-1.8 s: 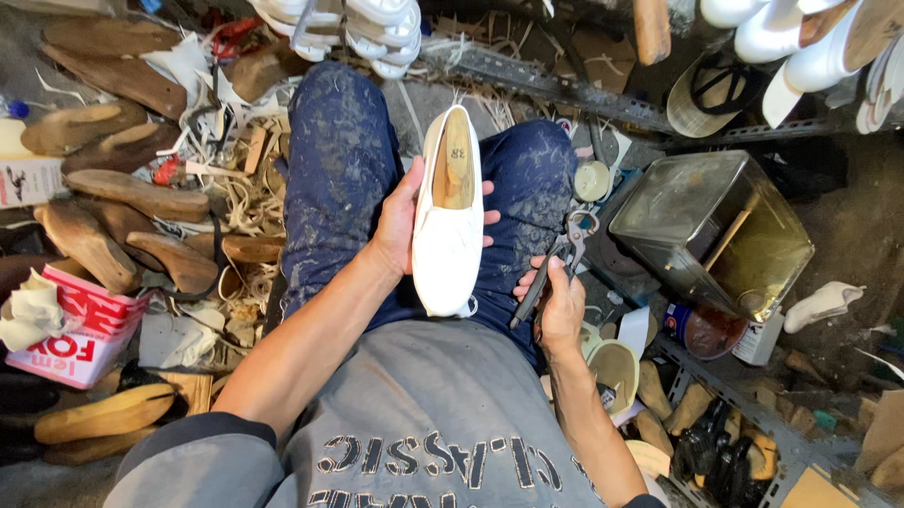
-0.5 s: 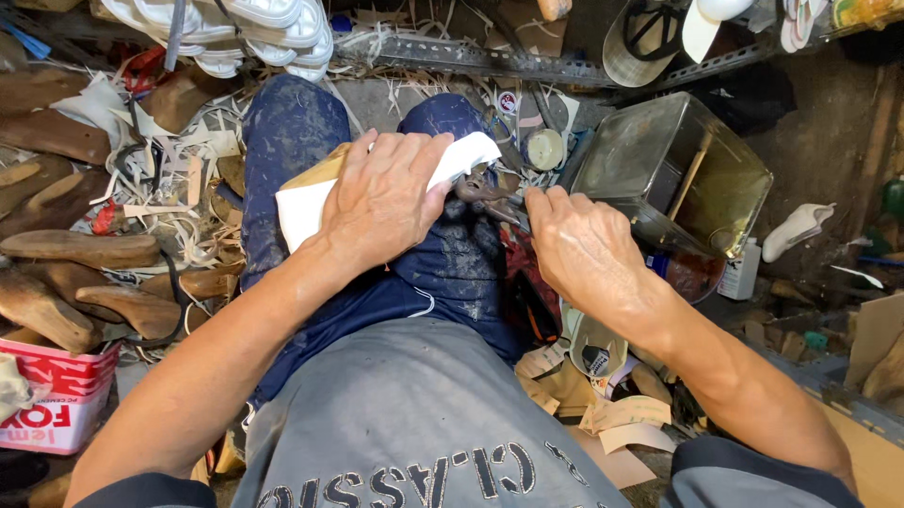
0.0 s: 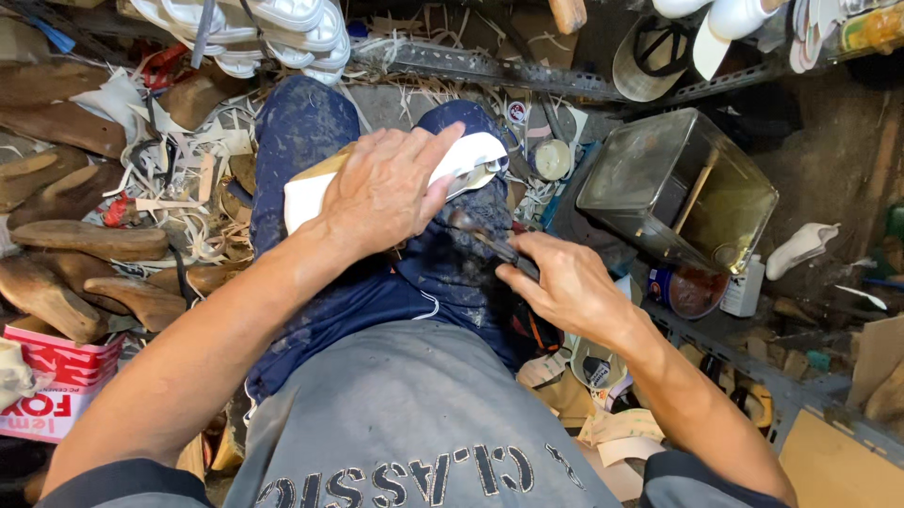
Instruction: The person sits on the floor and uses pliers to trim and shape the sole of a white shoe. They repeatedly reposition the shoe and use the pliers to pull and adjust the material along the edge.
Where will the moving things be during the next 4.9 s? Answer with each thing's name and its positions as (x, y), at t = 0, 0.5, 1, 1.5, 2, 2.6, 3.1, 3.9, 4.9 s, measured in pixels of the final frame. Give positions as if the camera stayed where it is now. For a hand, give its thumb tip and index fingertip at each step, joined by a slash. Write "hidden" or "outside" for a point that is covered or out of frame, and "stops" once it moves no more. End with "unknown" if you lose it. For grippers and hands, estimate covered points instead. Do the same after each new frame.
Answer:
white shoe on a wooden last: (393, 181) (403, 185) (405, 185) (409, 199) (403, 196) (412, 188) (420, 205) (380, 192) (398, 189)
metal pliers with dark handles: (494, 243) (510, 210) (510, 199) (505, 226) (503, 235) (510, 215) (490, 252) (463, 324) (463, 324)
cobbler's hammer with wooden handle: (568, 14) (568, 14) hidden hidden hidden hidden hidden outside (528, 199)
left hand: (448, 181)/(453, 134) (463, 185)/(469, 146) (463, 179)/(462, 146) (463, 197)/(470, 161) (479, 186)/(463, 161) (473, 183)/(476, 159) (487, 220)/(487, 189) (466, 167)/(443, 155) (460, 197)/(470, 151)
right hand: (507, 266)/(506, 256) (531, 235)/(516, 214) (533, 227)/(533, 218) (517, 243)/(519, 227) (524, 259)/(518, 244) (521, 233)/(523, 256) (499, 268)/(505, 287) outside (488, 199)/(493, 204)

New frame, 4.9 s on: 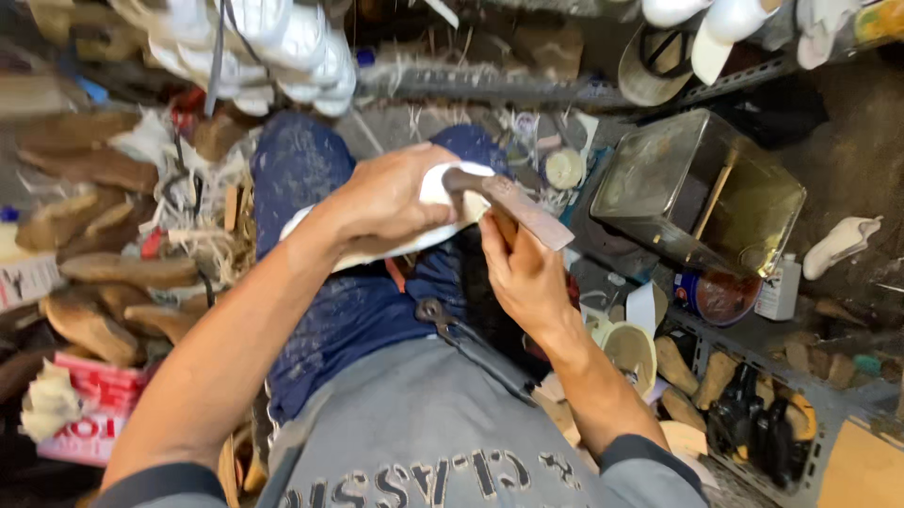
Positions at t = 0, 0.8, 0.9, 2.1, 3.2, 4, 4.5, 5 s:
white shoe on a wooden last: (393, 214) (389, 231) (390, 238) (388, 244) (386, 191) (371, 190) (385, 211) (391, 206)
cobbler's hammer with wooden handle: (517, 219) (543, 269) (503, 254) (554, 244) (510, 222) outside (537, 2) (537, 2)
left hand: (452, 219)/(461, 172) (470, 228)/(425, 214) (466, 237)/(424, 216) (471, 237)/(431, 214) (383, 230)/(362, 203) (380, 223)/(365, 186) (320, 188)/(393, 172) (313, 178)/(397, 153)
right hand: (479, 219)/(486, 223) (511, 275)/(512, 242) (481, 260)/(467, 229) (511, 251)/(514, 263) (490, 223)/(501, 220) outside (448, 140)/(449, 128) (448, 134)/(447, 124)

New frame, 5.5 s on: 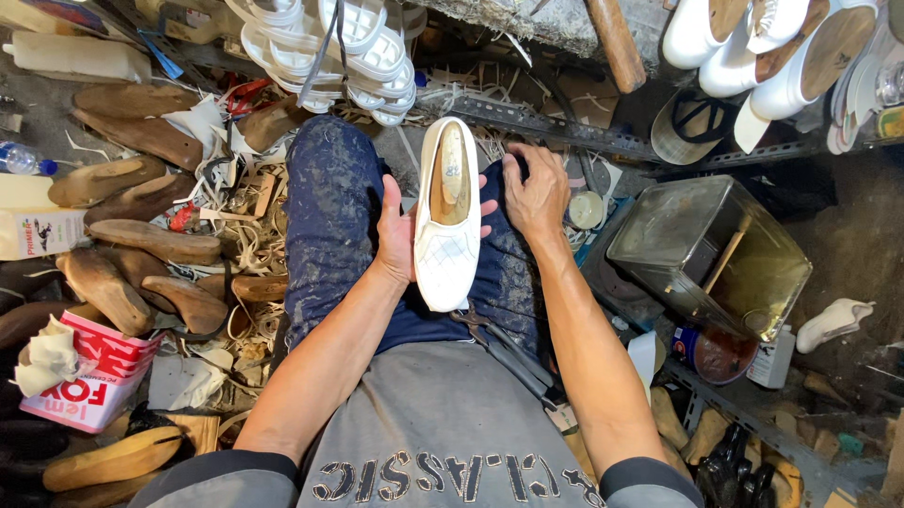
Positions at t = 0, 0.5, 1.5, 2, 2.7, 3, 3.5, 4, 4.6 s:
white shoe on a wooden last: (448, 214) (440, 204) (471, 231) (474, 238) (456, 192) (466, 207) (482, 237) (461, 206) (455, 192)
metal pliers with dark handles: (500, 343) (500, 343) (566, 183) (580, 170) (514, 299) (509, 316) (530, 350) (486, 298) (477, 279)
left hand: (383, 177)/(463, 168) (375, 172)/(449, 166) (456, 204)/(449, 191) (501, 191)/(489, 187) (458, 218)/(455, 160) (465, 240)/(465, 193) (474, 284)/(480, 250) (439, 249)/(448, 204) (431, 233)/(438, 185)
right hand: (509, 158)/(508, 148) (506, 327)/(515, 331) (491, 221)/(527, 192) (513, 198)/(532, 181) (502, 329)/(477, 296) (499, 347)/(449, 315) (529, 388)/(487, 385) (473, 330)/(464, 310) (473, 304)/(461, 296)

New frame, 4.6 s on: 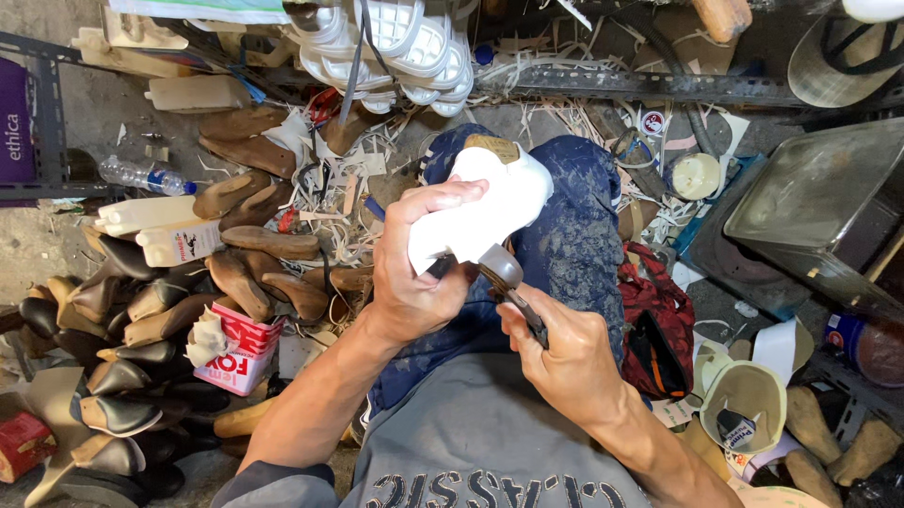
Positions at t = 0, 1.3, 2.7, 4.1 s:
white shoe on a wooden last: (480, 205) (473, 217) (460, 211) (471, 213)
metal pliers with dark handles: (517, 294) (494, 275) (494, 260) (492, 262)
left hand: (461, 248)/(454, 202) (434, 253)/(434, 202) (425, 238)/(395, 161) (426, 239)/(417, 192)
right hand: (521, 315)/(506, 307) (500, 307)/(477, 273) (501, 289)/(500, 269) (490, 292)/(497, 319)

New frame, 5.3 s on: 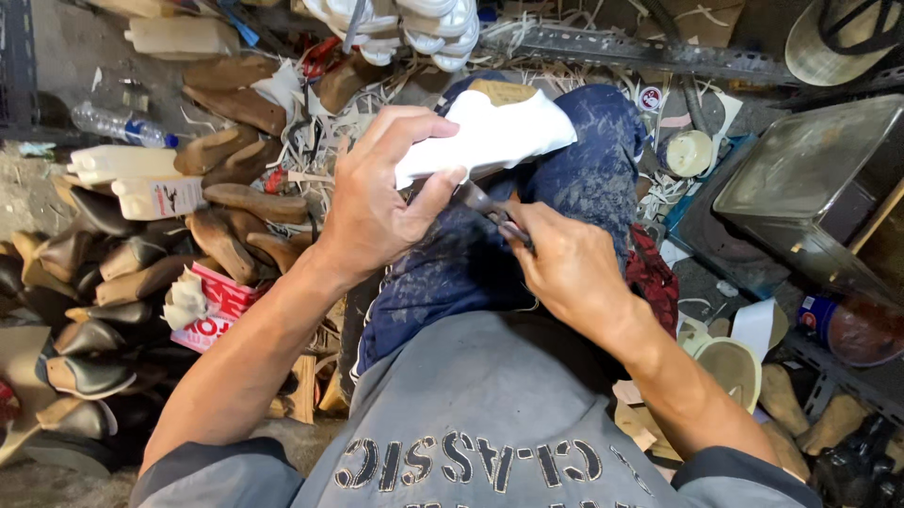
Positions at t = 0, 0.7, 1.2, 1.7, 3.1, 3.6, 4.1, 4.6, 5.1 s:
white shoe on a wooden last: (486, 134) (474, 145) (521, 186) (525, 188) (498, 180) (532, 184) (530, 171) (518, 177) (518, 175)
metal pliers with dark handles: (497, 214) (551, 303) (589, 323) stops
cobbler's hammer with wooden handle: outside outside outside (630, 165) (685, 195) (722, 253) (716, 256) (648, 184) (656, 175)
left hand: (457, 167)/(451, 128) (448, 176)/(434, 139) (489, 164)/(484, 148) (495, 196)/(491, 154) (524, 205)/(486, 159) (580, 271)/(575, 212) (541, 214)/(529, 165) (541, 214)/(539, 183) (541, 218)/(539, 183)
right hand: (516, 237)/(502, 211) (564, 322)/(576, 311) outside (601, 165)/(585, 188) (648, 197)/(627, 227) (693, 255)/(687, 255) (694, 259)/(682, 251) (631, 182)/(619, 150) (628, 171)/(591, 153)

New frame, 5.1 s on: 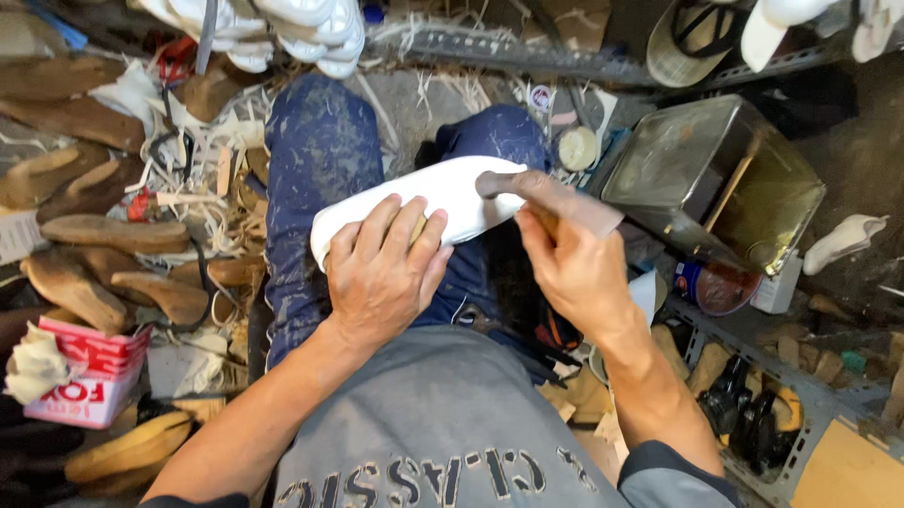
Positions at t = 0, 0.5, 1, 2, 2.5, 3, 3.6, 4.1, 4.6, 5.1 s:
cobbler's hammer with wooden handle: (548, 205) (548, 243) (544, 280) (635, 234) (567, 227) (574, 141) (585, 11) stops
left hand: (446, 247)/(440, 213) (448, 236)/(438, 206) (451, 226)/(430, 191) (454, 234)/(433, 201) (457, 237)/(440, 210) (407, 244)/(400, 199) (359, 185)/(427, 168) (341, 175)/(422, 161) (338, 184)/(424, 156) (338, 183)/(429, 158)
right hand: (522, 205)/(486, 187) (520, 250)/(537, 218) (520, 288)/(536, 274) (596, 229)/(579, 201) (551, 212)/(528, 190) unknown

